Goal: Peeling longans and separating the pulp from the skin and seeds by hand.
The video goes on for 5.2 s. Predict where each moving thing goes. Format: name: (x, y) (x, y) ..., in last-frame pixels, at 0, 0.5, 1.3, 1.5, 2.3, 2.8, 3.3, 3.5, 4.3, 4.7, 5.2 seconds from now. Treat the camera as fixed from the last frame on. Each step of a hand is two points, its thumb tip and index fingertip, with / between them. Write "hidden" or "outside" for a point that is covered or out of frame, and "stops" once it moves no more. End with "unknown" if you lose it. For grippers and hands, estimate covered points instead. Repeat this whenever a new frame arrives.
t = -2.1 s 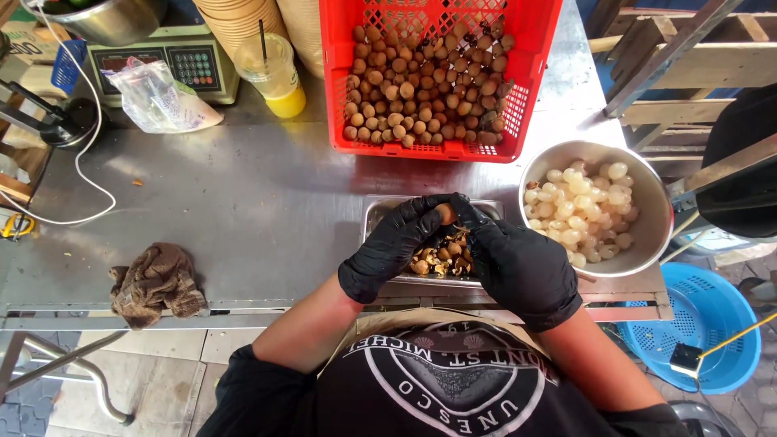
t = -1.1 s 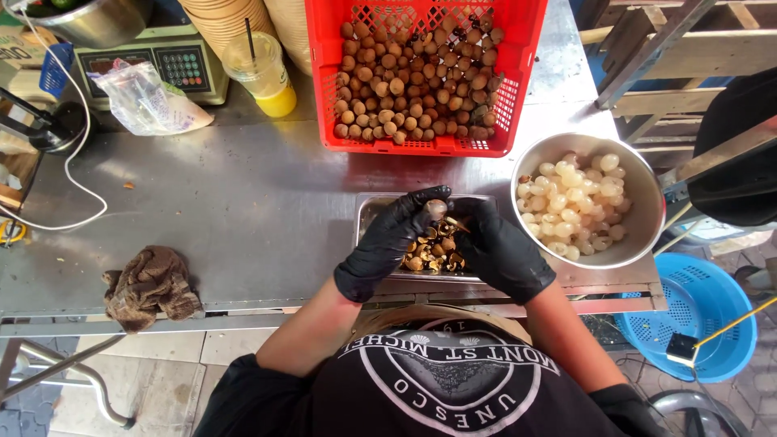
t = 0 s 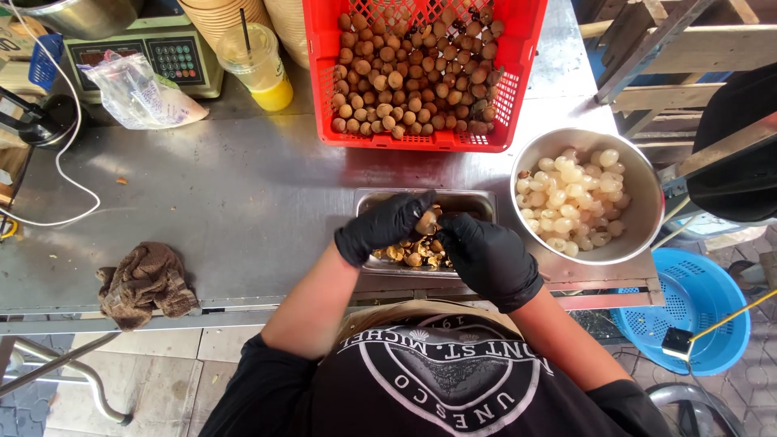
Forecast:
small wooden-handled pitting knife: (442, 227) (450, 219) (463, 207) (465, 204) (462, 196) (542, 202) (618, 207) (606, 210) (592, 216) (571, 219) (571, 224)
longan: (427, 222) (430, 218) (427, 209) (431, 206) (427, 199) (457, 199) hidden hidden hidden hidden hidden
left hand: (424, 193)/(425, 212) (424, 197)/(423, 201) (417, 199)/(420, 221) (428, 206)/(435, 197) (424, 198)/(430, 193) (412, 197)/(417, 186) (414, 217)/(419, 211) (412, 83)/(401, 89) (431, 86)/(433, 74) (400, 98)/(412, 86) (404, 113)/(406, 107)
right hand: (448, 239)/(450, 227) (450, 236)/(446, 224) (459, 226)/(453, 226) (461, 219)/(457, 200) (440, 205)/(439, 198) (464, 203)/(466, 186) (593, 210)/(633, 183) (583, 213)/(617, 174) (572, 230)/(592, 193) (549, 237)/(564, 192) (553, 245)/(570, 201)

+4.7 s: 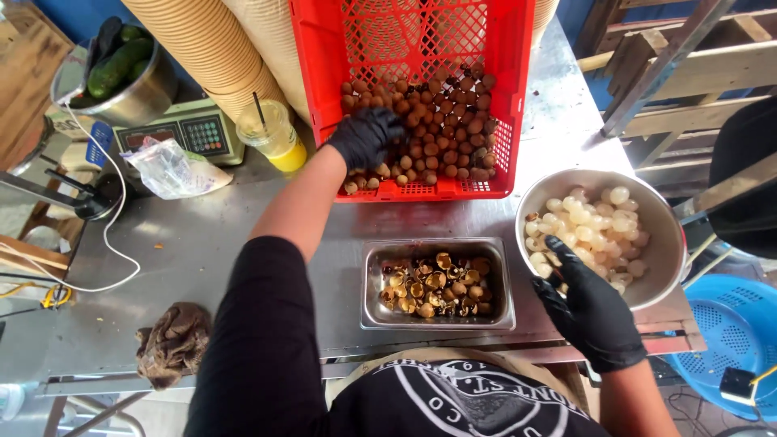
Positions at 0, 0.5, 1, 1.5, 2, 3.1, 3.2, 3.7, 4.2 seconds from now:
small wooden-handled pitting knife: (557, 268) (556, 275) (566, 306) (541, 308) (509, 310) (437, 279) (436, 278) (426, 279) hidden
longan: hidden hidden hidden (411, 230) (418, 268) (420, 265) (417, 266) (412, 268) (422, 267)
left hand: (389, 156)/(400, 144) (395, 169)/(397, 164) (384, 178)/(385, 167) (406, 236)/(419, 224) (420, 272)/(430, 256) (420, 276)/(423, 254) (419, 281)/(420, 258) (412, 277)/(411, 258) (421, 274)/(425, 253)
right hand: (537, 287)/(548, 241) (540, 297)/(552, 251) (546, 325)/(560, 275) (470, 300)/(458, 272) (449, 298)/(416, 260) (449, 302)/(441, 276) (447, 299)/(437, 280) (430, 289)/(430, 269) (440, 294)/(441, 273)

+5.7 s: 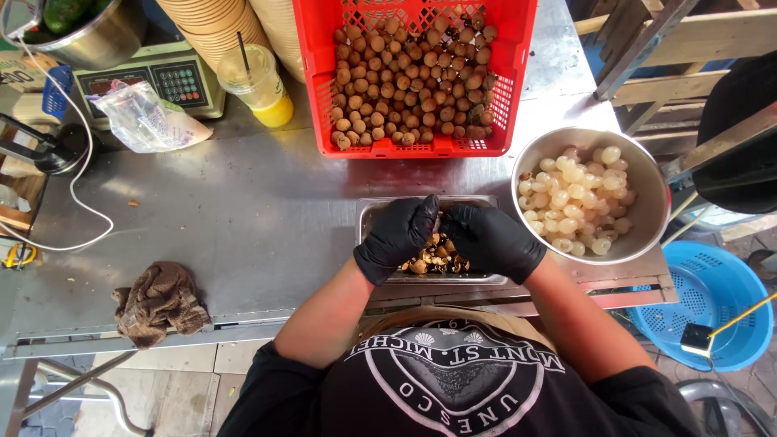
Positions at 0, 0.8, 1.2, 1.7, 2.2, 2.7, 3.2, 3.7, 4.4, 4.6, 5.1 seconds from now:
small wooden-handled pitting knife: hidden (462, 207) (475, 200) (465, 212) (559, 243) (569, 264) (517, 224) (473, 222) (458, 219) (455, 218) (446, 217)
longan: (436, 221) (440, 213) (436, 205) (449, 214) hidden hidden hidden hidden hidden hidden hidden
longan: hidden hidden hidden hidden hidden hidden (399, 134) (446, 199) (444, 219) (429, 203) (430, 204)
left hand: (437, 205)/(431, 222) (440, 223)/(443, 210) (421, 206)/(433, 207) (436, 219)/(439, 203) (424, 222)/(429, 212) (359, 121)/(359, 108) (387, 137)/(393, 121) (438, 205)/(446, 182) (443, 223)/(449, 214) (422, 207)/(428, 189) (429, 220)/(427, 193)
right hand: (456, 238)/(440, 216) (453, 221)/(447, 206) (455, 208)/(454, 201) (446, 231)/(458, 219) (610, 188)/(600, 193) (590, 209)/(560, 188) (519, 228)/(497, 221) (475, 233)/(459, 189) (491, 190)/(480, 159) (483, 227)/(471, 181) (454, 231)/(443, 220)

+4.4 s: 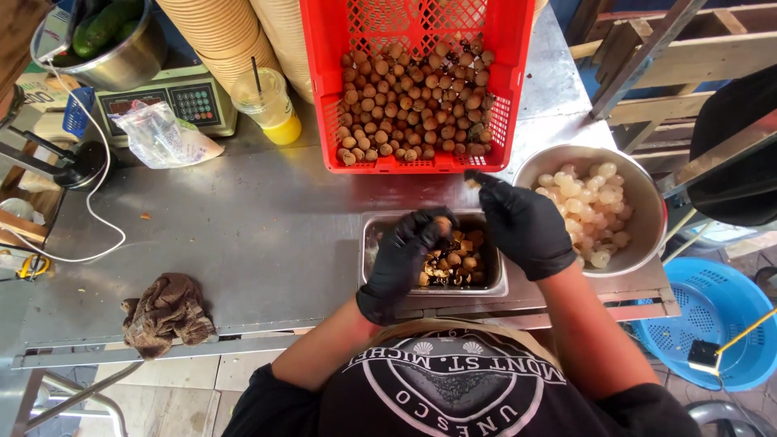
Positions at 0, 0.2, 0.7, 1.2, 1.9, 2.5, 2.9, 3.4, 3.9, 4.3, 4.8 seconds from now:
small wooden-handled pitting knife: (455, 224) (452, 224) (444, 223) (436, 220) hidden hidden hidden hidden hidden hidden hidden
longan: (442, 226) (427, 210) (428, 210) (424, 211) (427, 219) (429, 229) stops
left hand: (440, 229)/(447, 221) (421, 213)/(426, 196) (427, 226)/(425, 200) (424, 228)/(418, 206) (421, 208)/(429, 216) (432, 205)/(417, 228) (439, 209)/(432, 216) (422, 207)/(431, 226) (416, 216)/(428, 210) (430, 217)/(434, 222) (426, 217)/(430, 221)
right hand: (487, 197)/(476, 167) (480, 234)/(468, 188) (452, 237)/(441, 226) (441, 230)/(437, 223) (441, 245)/(445, 226) (447, 246)/(444, 226) (451, 240)/(451, 228) (441, 244)/(437, 238) (443, 236)/(433, 238) (452, 244)/(448, 242) (448, 251)/(436, 234)

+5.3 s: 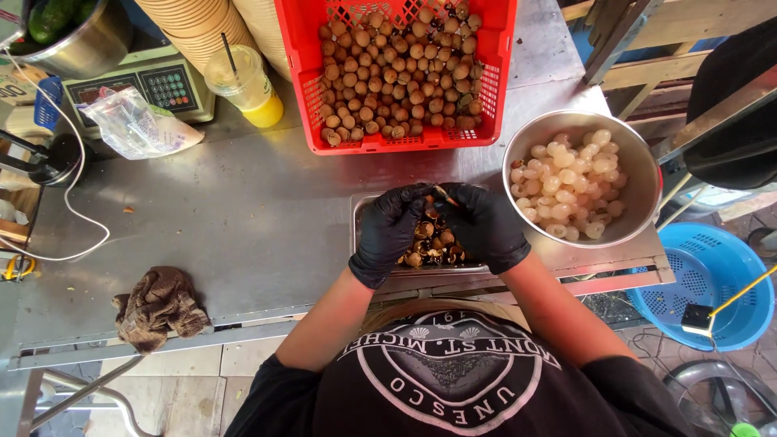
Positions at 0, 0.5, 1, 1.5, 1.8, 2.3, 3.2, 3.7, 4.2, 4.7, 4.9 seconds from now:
small wooden-handled pitting knife: (448, 198) (461, 192) (460, 221) (605, 188) (567, 211) (562, 221) (548, 247) (541, 246) (523, 240) (467, 221) (450, 215)
longan: (429, 199) (420, 192) (438, 212) hidden hidden hidden hidden hidden hidden hidden hidden
longan: hidden hidden hidden hidden hidden (419, 171) (435, 213) (431, 216) (417, 202) (423, 213) (421, 205)
left hand: (423, 203)/(428, 192) (411, 194)/(417, 179) (433, 215)/(434, 206) (375, 162)/(377, 151) (357, 99)/(356, 114) (415, 176)/(424, 155) (434, 221)/(450, 208) (437, 222)/(448, 207) (419, 208)/(426, 199) (421, 215)/(435, 202) (423, 213)/(426, 190)
right hand: (439, 208)/(438, 198) (449, 203)/(446, 195) (441, 224)/(446, 207) (586, 204)/(592, 174) (553, 221)/(558, 191) (477, 235)/(464, 208) (482, 251)/(448, 214) (471, 248)/(445, 212) (452, 230)/(427, 188) (454, 236)/(445, 202) (460, 238)/(459, 212)

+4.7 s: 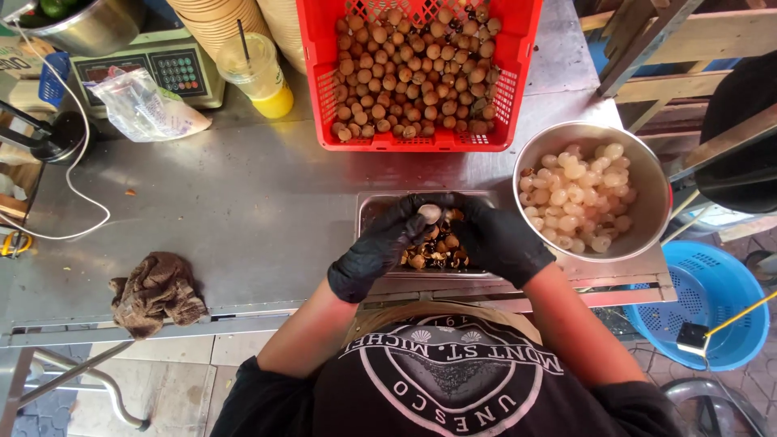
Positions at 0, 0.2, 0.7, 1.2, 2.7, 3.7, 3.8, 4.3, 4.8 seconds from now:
small wooden-handled pitting knife: (472, 223) (455, 217) (448, 221) (448, 222) hidden (446, 221) (447, 224) (447, 216) (440, 218)
left hand: (426, 215)/(441, 203) (428, 213)/(433, 191) (434, 223)/(433, 196) (431, 225)/(435, 207) (419, 193)/(433, 210) (424, 220)/(435, 201) (418, 219)/(430, 202) (417, 233)/(430, 210) (418, 231)/(425, 206)
right hand: (458, 238)/(450, 203) (464, 240)/(464, 214) (453, 236)/(446, 213) (457, 243)/(455, 219) (442, 239)/(443, 226) (455, 232)/(457, 219) (453, 242)/(455, 227) (431, 236)/(437, 225) (430, 232)/(438, 226)

